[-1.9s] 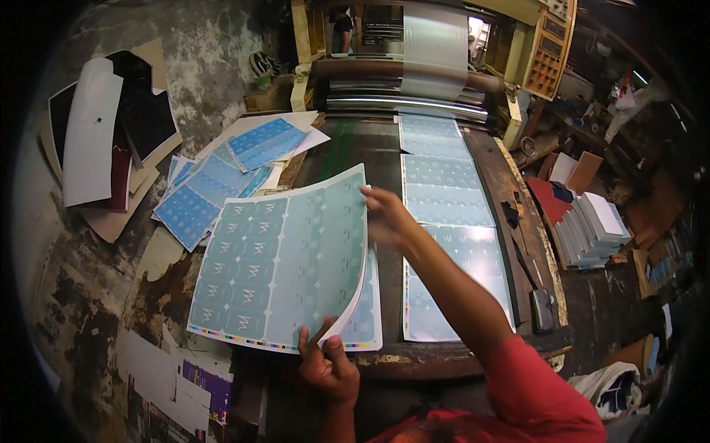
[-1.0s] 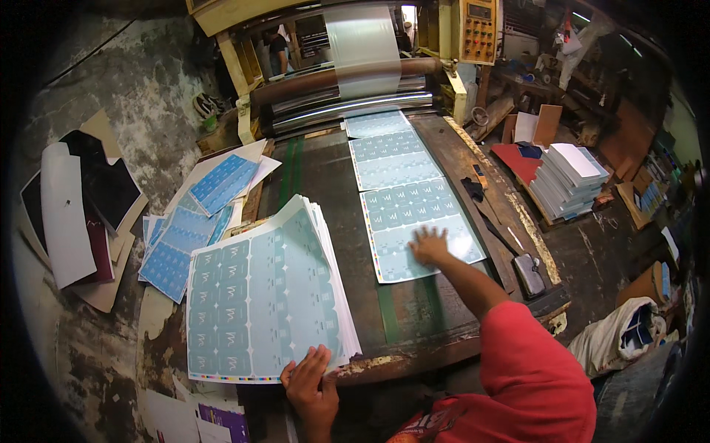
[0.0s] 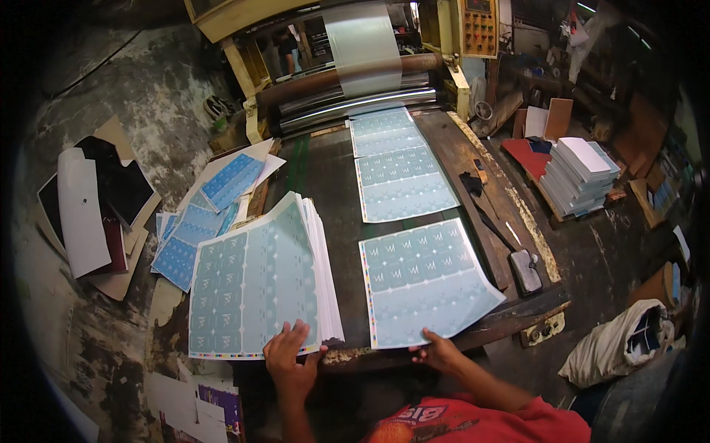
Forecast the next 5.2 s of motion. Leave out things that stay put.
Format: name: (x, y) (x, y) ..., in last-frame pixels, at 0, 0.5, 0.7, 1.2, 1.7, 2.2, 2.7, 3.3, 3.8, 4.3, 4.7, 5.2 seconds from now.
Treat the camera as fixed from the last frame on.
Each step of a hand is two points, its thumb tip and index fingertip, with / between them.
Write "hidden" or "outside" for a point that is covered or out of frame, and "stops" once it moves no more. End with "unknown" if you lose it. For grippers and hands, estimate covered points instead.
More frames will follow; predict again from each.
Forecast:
teal printed sheet: (422, 280) (422, 242) (423, 234) (417, 197) stops
teal printed sheet: (253, 286) (251, 285) (236, 285) (403, 292) (438, 302) (440, 265) (417, 207) stops
teal printed sheet: hidden hidden (254, 288) (254, 288) (254, 288) (251, 284) (240, 285) (428, 302) (434, 295) (426, 267) stops
teal printed sheet: hidden hidden hidden hidden hidden hidden (252, 286) (252, 286) (252, 286) (244, 287) (385, 309) (437, 332)
left hand: (320, 346)/(305, 328) (301, 338)/(298, 326) (263, 333)/(269, 323) (352, 374)/(356, 352) (325, 347)/(310, 329) (308, 342)/(305, 327) (280, 337)/(286, 328) (330, 351)/(312, 329) (310, 336)/(306, 327) (282, 344)/(289, 335) (391, 403)/(387, 383) (321, 344)/(311, 329)
right hand: (425, 329)/(416, 337) (426, 280)/(411, 290) (429, 276)/(414, 284) (426, 354)/(417, 356) (439, 343)/(424, 351) (432, 306)/(415, 316) (427, 295)/(416, 298) (435, 360)/(427, 364) (442, 340)/(427, 348) (445, 328)/(433, 329) (441, 346)/(429, 338) (445, 380)/(436, 382)

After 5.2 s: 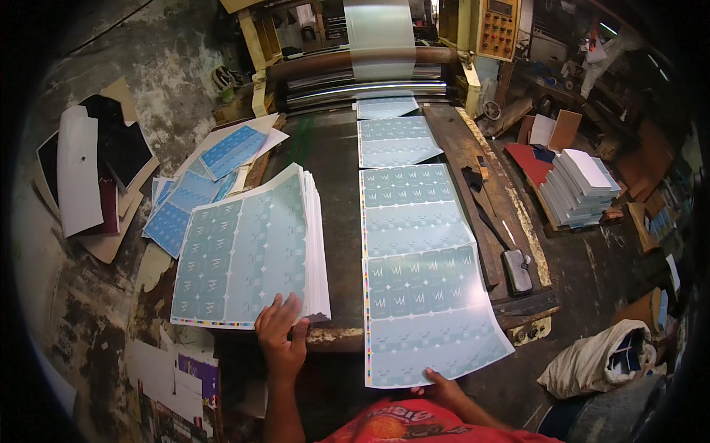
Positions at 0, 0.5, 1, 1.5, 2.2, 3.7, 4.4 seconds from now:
teal printed sheet: (430, 315) (389, 109) (389, 109) (389, 109) (389, 109) hidden hidden
teal printed sheet: (242, 255) (423, 287) (420, 264) (406, 131) stops
teal printed sheet: hidden (238, 257) (225, 258) (353, 258) (430, 316) (419, 227) (408, 137)
left hand: (307, 319)/(298, 302) (302, 311)/(293, 297) (242, 308)/(251, 297) (362, 378)/(361, 369) (309, 321)/(294, 304) (302, 253)/(293, 210) (233, 306)/(256, 299)
right hand: (427, 369)/(418, 371) (433, 335)/(418, 340) (430, 332)/(433, 320) (435, 337)/(409, 324) (426, 374)/(413, 378) (422, 268)/(401, 278) (416, 264)/(405, 260)

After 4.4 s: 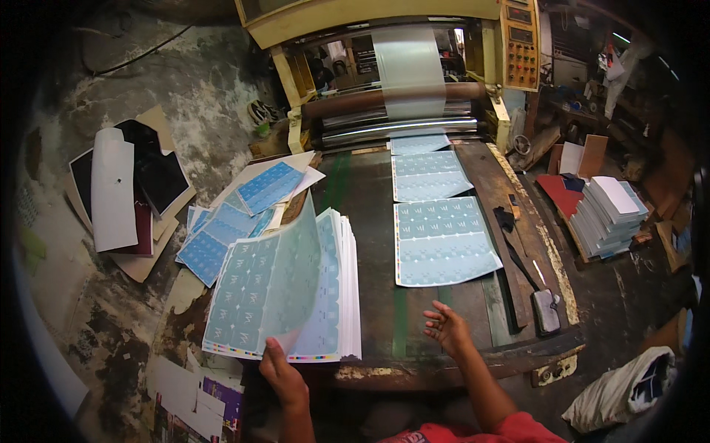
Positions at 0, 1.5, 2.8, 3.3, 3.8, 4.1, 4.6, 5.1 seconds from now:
teal printed sheet: (264, 288) (445, 203) (445, 203) (445, 203) (445, 203) (445, 203) (445, 203) hidden
teal printed sheet: (322, 299) (363, 280) (529, 309) (503, 285) (491, 259) stops
teal printed sheet: hidden (256, 289) (256, 289) (277, 290) (257, 290) (390, 298) (454, 332) (446, 307)
left hand: (264, 341)/(287, 335) (370, 394)/(371, 380) (300, 346)/(298, 344) (318, 358)/(315, 346) (256, 351)/(270, 338) (392, 407)/(392, 400) outside outside
right hand: (446, 307)/(435, 302) (452, 341)/(429, 336) (437, 376)/(440, 364) (395, 305)/(396, 281) (435, 296)/(437, 289) (445, 367)/(427, 358) (453, 375)/(440, 383) (461, 329)/(446, 336)

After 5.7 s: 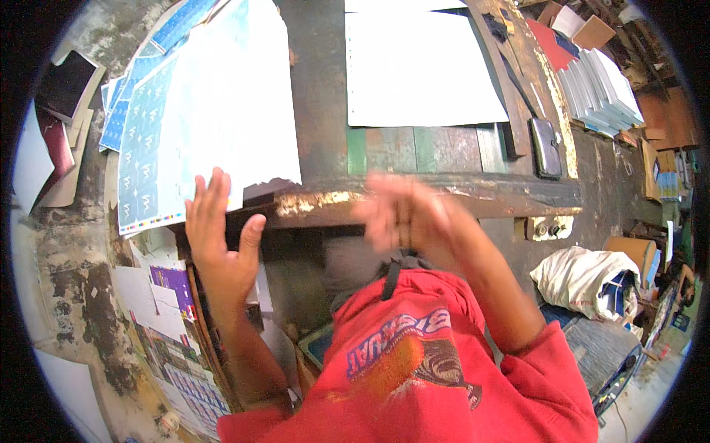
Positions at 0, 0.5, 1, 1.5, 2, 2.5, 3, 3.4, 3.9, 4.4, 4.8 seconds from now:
teal printed sheet: (189, 122) (182, 112) (426, 123) (440, 89) hidden hidden hidden hidden hidden hidden hidden
teal printed sheet: hidden hidden (181, 117) (181, 117) (351, 86) (442, 178) (447, 125) (484, 72) (509, 24) hidden hidden
teal printed sheet: hidden hidden hidden hidden (137, 133) (137, 133) (144, 115) (131, 109) (149, 88) (115, 79) outside
left hand: (253, 212)/(222, 173) (186, 208)/(207, 186) (298, 228)/(254, 170) (235, 188)/(228, 173) (343, 267)/(336, 235) (263, 175)/(229, 148) (258, 168)/(232, 166) (246, 176)/(243, 165) (251, 171)/(244, 156) (205, 178)/(222, 170) (352, 263)/(342, 216)
right hand: (430, 201)/(373, 191) outside/(318, 393) (412, 210)/(397, 216) (423, 157)/(403, 167) (443, 182)/(417, 172) (437, 256)/(425, 260) (449, 208)/(425, 215) (443, 177)/(423, 175) (361, 110)/(363, 83) (414, 84)/(417, 80) (421, 183)/(401, 178)

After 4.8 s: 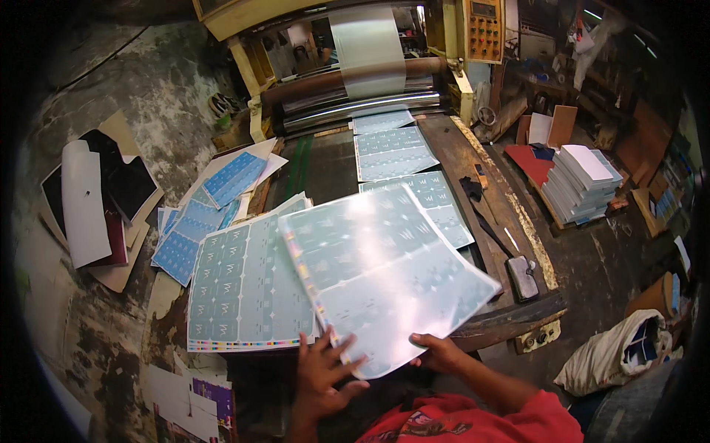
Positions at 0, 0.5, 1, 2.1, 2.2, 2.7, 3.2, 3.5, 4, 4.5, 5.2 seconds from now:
teal printed sheet: (383, 277) (432, 302) (427, 272) (419, 190) (419, 190) (419, 190) (419, 190) (419, 190) (419, 190) (419, 190) hidden
teal printed sheet: (244, 282) (244, 282) (243, 287) (434, 321) (432, 312) (427, 280) (388, 153) stops
teal printed sheet: hidden hidden hidden (247, 287) (247, 287) (247, 287) (296, 278) (376, 286) (458, 332) (425, 273) (417, 242)
teal printed sheet: hidden hidden hidden hidden hidden hidden hidden (244, 293) (349, 289) (436, 349) (431, 318)
left hand: (370, 385)/(362, 359) (314, 344)/(308, 330) (279, 336)/(285, 327) (315, 342)/(303, 328) (316, 343)/(303, 328) (301, 335)/(300, 329) (323, 356)/(321, 348) (369, 390)/(364, 366) (367, 384)/(363, 373) (385, 401)/(385, 397) (384, 363)/(386, 360)
right hand: (414, 336)/(403, 334) (429, 345)/(416, 352) (435, 316)/(421, 320) (443, 363)/(426, 369) (445, 352)/(426, 360) (435, 319)/(418, 328) (425, 321)/(414, 316) (419, 339)/(408, 335) (433, 371)/(423, 374) (434, 356)/(422, 358) (425, 365)/(414, 361)

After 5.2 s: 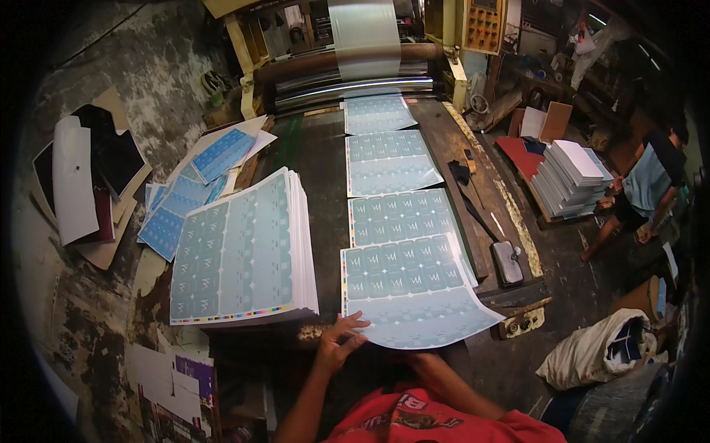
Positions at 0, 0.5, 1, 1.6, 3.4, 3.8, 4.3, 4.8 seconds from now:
teal printed sheet: (402, 218) (402, 218) (402, 196) (360, 99) stops
teal printed sheet: (413, 291) (413, 298) (424, 307) (414, 263) (389, 169) stops
teal printed sheet: (231, 255) (231, 255) (231, 255) (231, 255) (407, 277) (410, 262) (432, 234) (432, 234)
teal printed sheet: hidden hidden hidden hidden (229, 255) (229, 255) (315, 238) (412, 295)
left hand: (364, 338)/(366, 336) (379, 307)/(372, 293) (371, 220)/(361, 228) (427, 301)/(419, 254) (311, 320)/(288, 293) (286, 311)/(283, 299) (325, 340)/(329, 336) (298, 316)/(286, 297)
right hand: (407, 344)/(395, 340) (417, 349)/(406, 354) (411, 363)/(397, 368) (415, 317)/(394, 328) (410, 329)/(400, 333) (418, 307)/(402, 315) (421, 298)/(400, 295) (418, 345)/(407, 347)

